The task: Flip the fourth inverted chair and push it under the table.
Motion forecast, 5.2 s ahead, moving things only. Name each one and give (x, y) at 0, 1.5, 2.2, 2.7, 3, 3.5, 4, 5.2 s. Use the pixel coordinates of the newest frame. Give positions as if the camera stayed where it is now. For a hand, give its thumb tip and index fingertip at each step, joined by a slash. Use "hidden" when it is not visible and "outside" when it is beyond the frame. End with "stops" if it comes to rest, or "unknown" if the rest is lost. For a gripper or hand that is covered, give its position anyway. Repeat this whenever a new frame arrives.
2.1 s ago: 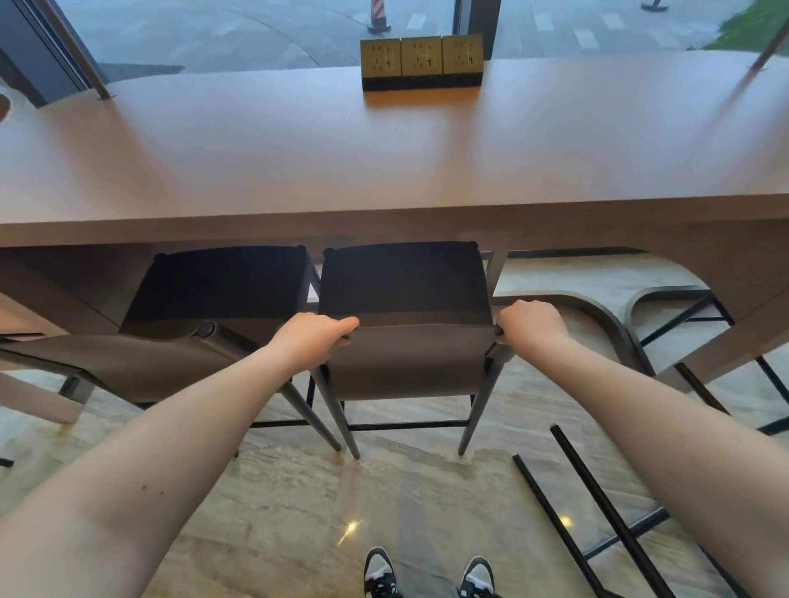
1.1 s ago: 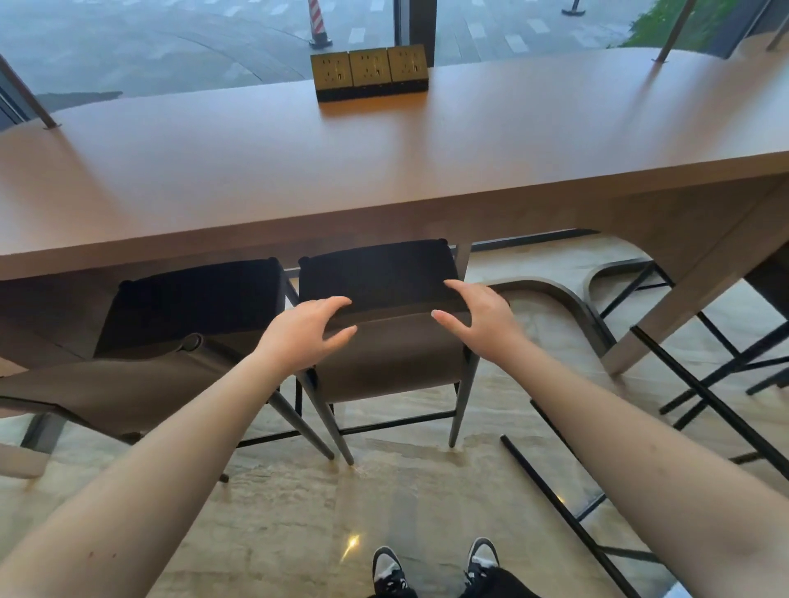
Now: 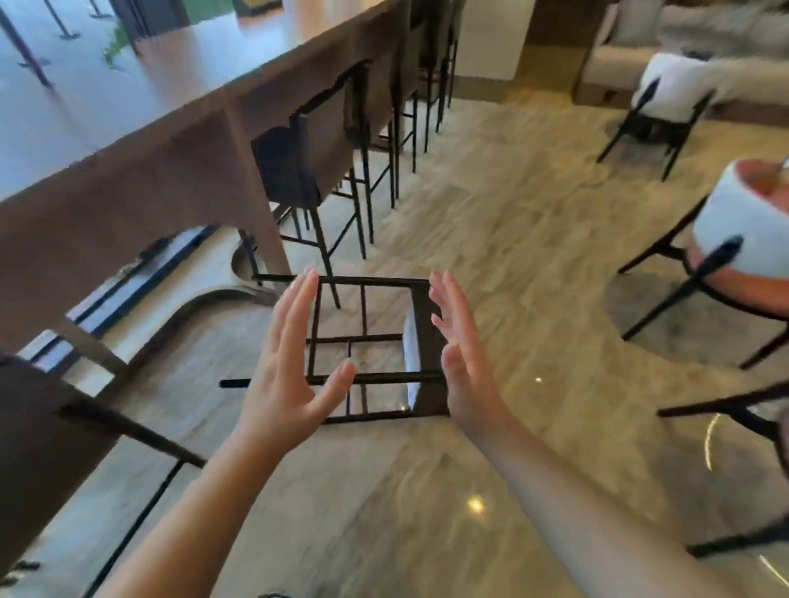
brown bar chair with black legs: (401, 351) (401, 351) (401, 351) (401, 351) (401, 351) (401, 351) (401, 374) (400, 374)
left hand: (354, 350)/(317, 275) (690, 170)/(644, 147) (578, 187)/(548, 173) (525, 211)/(504, 202) (501, 262)/(481, 264) (474, 351)/(457, 354) (481, 378)/(460, 381) (484, 386)/(464, 377)
right hand: (442, 327)/(442, 268) (753, 149)/(720, 137) (602, 132)/(572, 129) (513, 170)/(488, 174) (495, 225)/(472, 229) (471, 328)/(456, 329) (479, 367)/(462, 368) (480, 366)/(466, 368)

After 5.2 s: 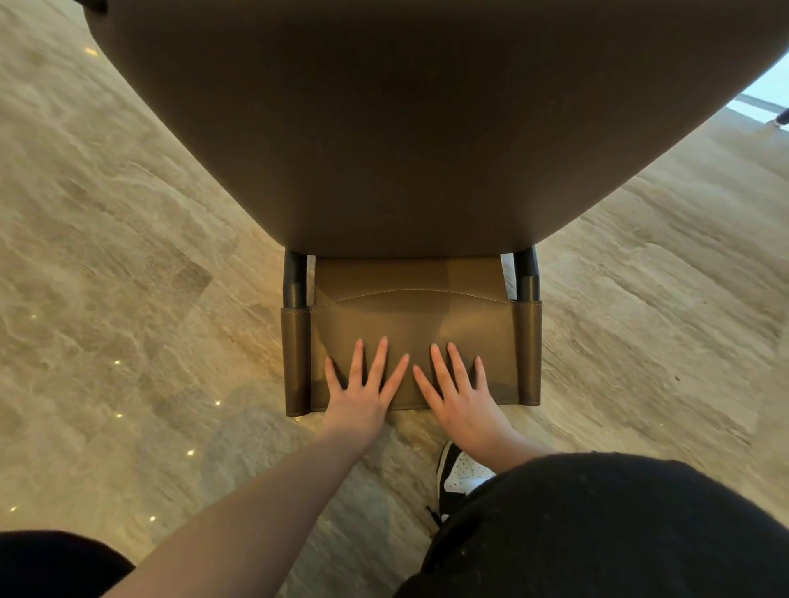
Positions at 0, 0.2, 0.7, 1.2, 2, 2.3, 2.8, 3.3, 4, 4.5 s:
brown bar chair with black legs: (409, 191) (408, 189) (410, 151) outside hidden hidden hidden hidden hidden hidden
left hand: (381, 418)/(394, 351) (370, 415)/(385, 344) (361, 417)/(391, 342) (277, 273)/(384, 171) unknown
right hand: (438, 412)/(421, 360) (446, 416)/(422, 359) (459, 421)/(430, 347) (556, 297)/(488, 151) unknown

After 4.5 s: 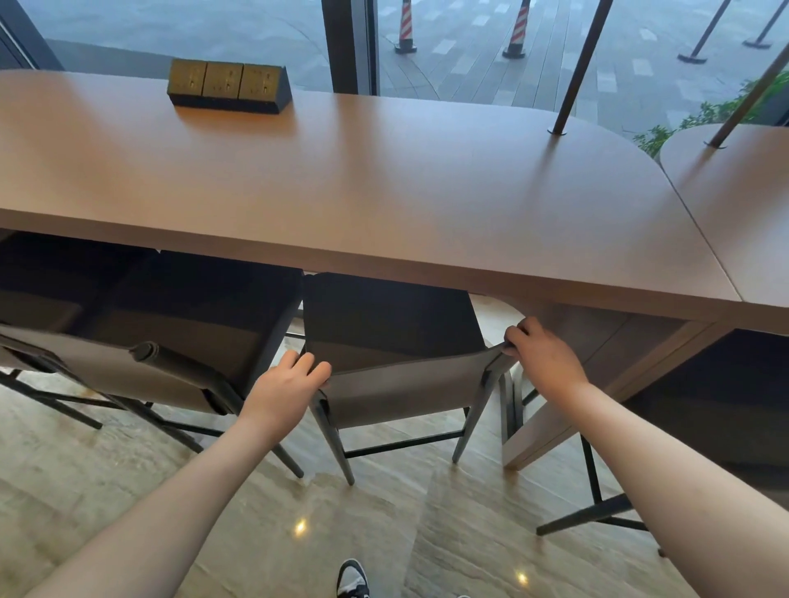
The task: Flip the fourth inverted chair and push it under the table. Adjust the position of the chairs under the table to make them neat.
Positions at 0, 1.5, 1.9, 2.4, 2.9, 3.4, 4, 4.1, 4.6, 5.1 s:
brown bar chair with black legs: (397, 358) (381, 372) (380, 370) (386, 371) (380, 374) (380, 374) (380, 374) (380, 374) (380, 374) (373, 382)
left hand: (291, 399)/(312, 379) (257, 397)/(275, 379) (289, 382)/(284, 367) (260, 378)/(275, 366) (296, 379)/(295, 343) (130, 361)/(134, 310) (34, 326)/(15, 262) (54, 324)/(36, 263) (108, 329)/(88, 269) (160, 379)/(173, 343)
right hand: (511, 347)/(511, 344) (488, 423)/(488, 411) (443, 400)/(463, 357) (496, 444)/(482, 406) (444, 409)/(463, 365) (262, 390)/(302, 333) (107, 346)/(182, 297) (129, 340)/(196, 295) (183, 333)/(230, 291) (241, 368)/(253, 334)

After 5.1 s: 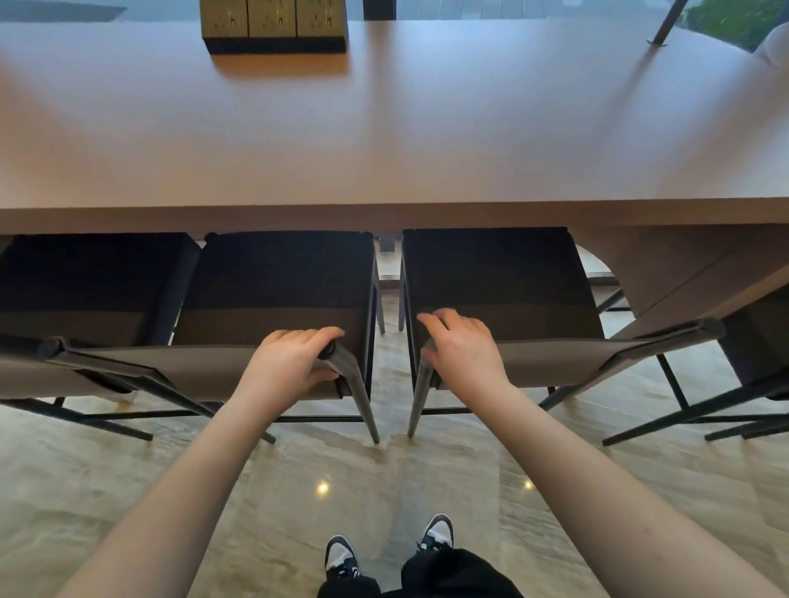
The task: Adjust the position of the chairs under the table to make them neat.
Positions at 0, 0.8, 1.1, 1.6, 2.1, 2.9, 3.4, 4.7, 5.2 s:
brown bar chair with black legs: (518, 337) (517, 337) (517, 339) (516, 344) (512, 346) (508, 323) stops
left hand: (333, 373)/(336, 333) (348, 347)/(343, 322) (347, 347)/(342, 324) (345, 347)/(343, 325) (344, 348)/(344, 326) (345, 335)/(309, 260) (262, 346)/(202, 259) outside outside
right hand: (424, 346)/(422, 308) (425, 343)/(429, 327) (422, 341)/(426, 326) (417, 340)/(424, 325) (411, 342)/(417, 328) (392, 331)/(436, 248) (415, 359)/(468, 253) outside outside

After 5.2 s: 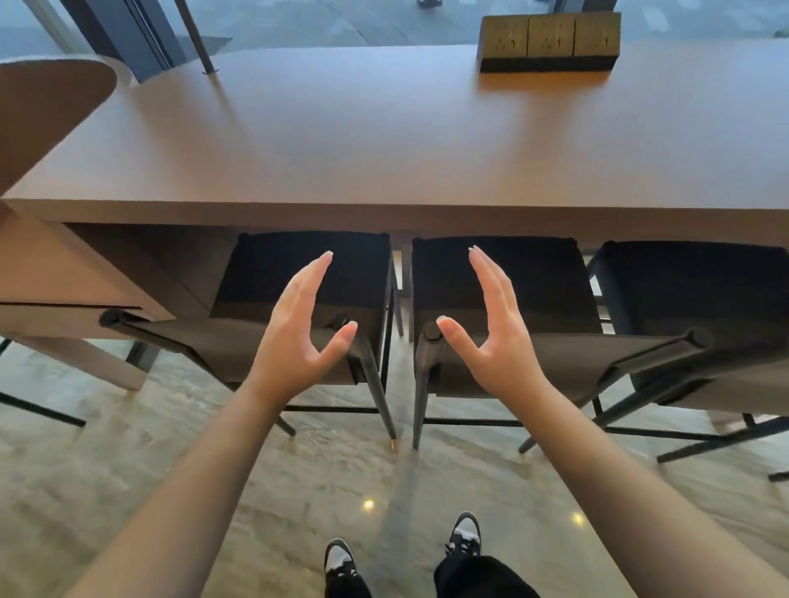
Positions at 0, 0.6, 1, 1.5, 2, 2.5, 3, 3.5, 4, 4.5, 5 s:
left hand: (354, 320)/(328, 258) (341, 331)/(328, 267) (357, 351)/(347, 320) (351, 345)/(340, 321) (346, 344)/(338, 321) (346, 350)/(338, 324) (351, 343)/(340, 320) (341, 284)/(319, 224) (285, 268)/(257, 192) outside unknown
right hand: (440, 311)/(473, 247) (390, 329)/(421, 275) (417, 347)/(420, 326) (421, 354)/(428, 337) (410, 333)/(415, 316) (413, 337)/(418, 320) (411, 334)/(416, 316) (404, 287)/(432, 234) (411, 255)/(434, 194) (78, 355)/(126, 244) unknown

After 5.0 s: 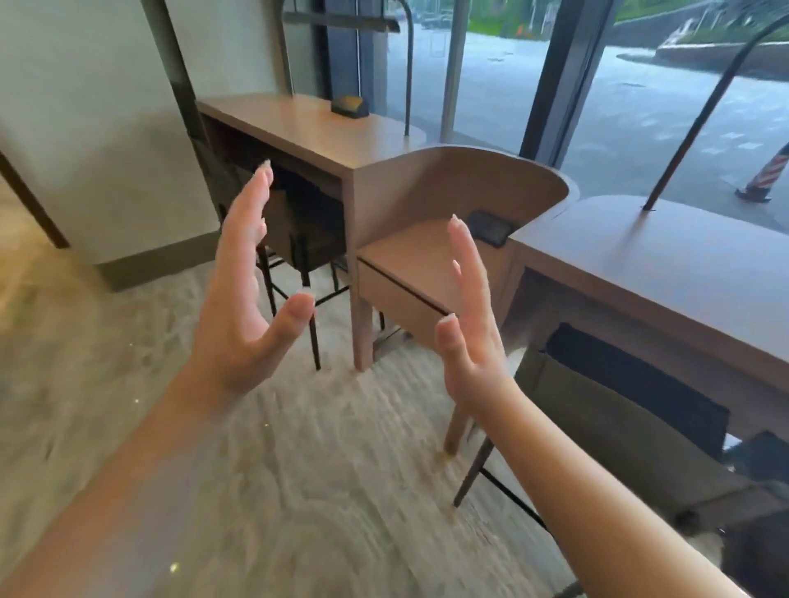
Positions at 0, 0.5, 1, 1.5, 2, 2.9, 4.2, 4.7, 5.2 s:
left hand: (308, 276)/(266, 177) (179, 147)/(119, 70) (126, 75)/(78, 19) (48, 54)/(21, 18) (116, 66)/(104, 42) (166, 87)/(177, 75) (233, 168)/(239, 161) stops
right hand: (441, 296)/(454, 227) (293, 161)/(308, 124) (231, 89)/(242, 69) (137, 71)/(156, 54) (170, 74)/(187, 63) (184, 94)/(206, 91) (236, 173)/(242, 166) (237, 173)/(243, 166) (239, 167)/(247, 162)

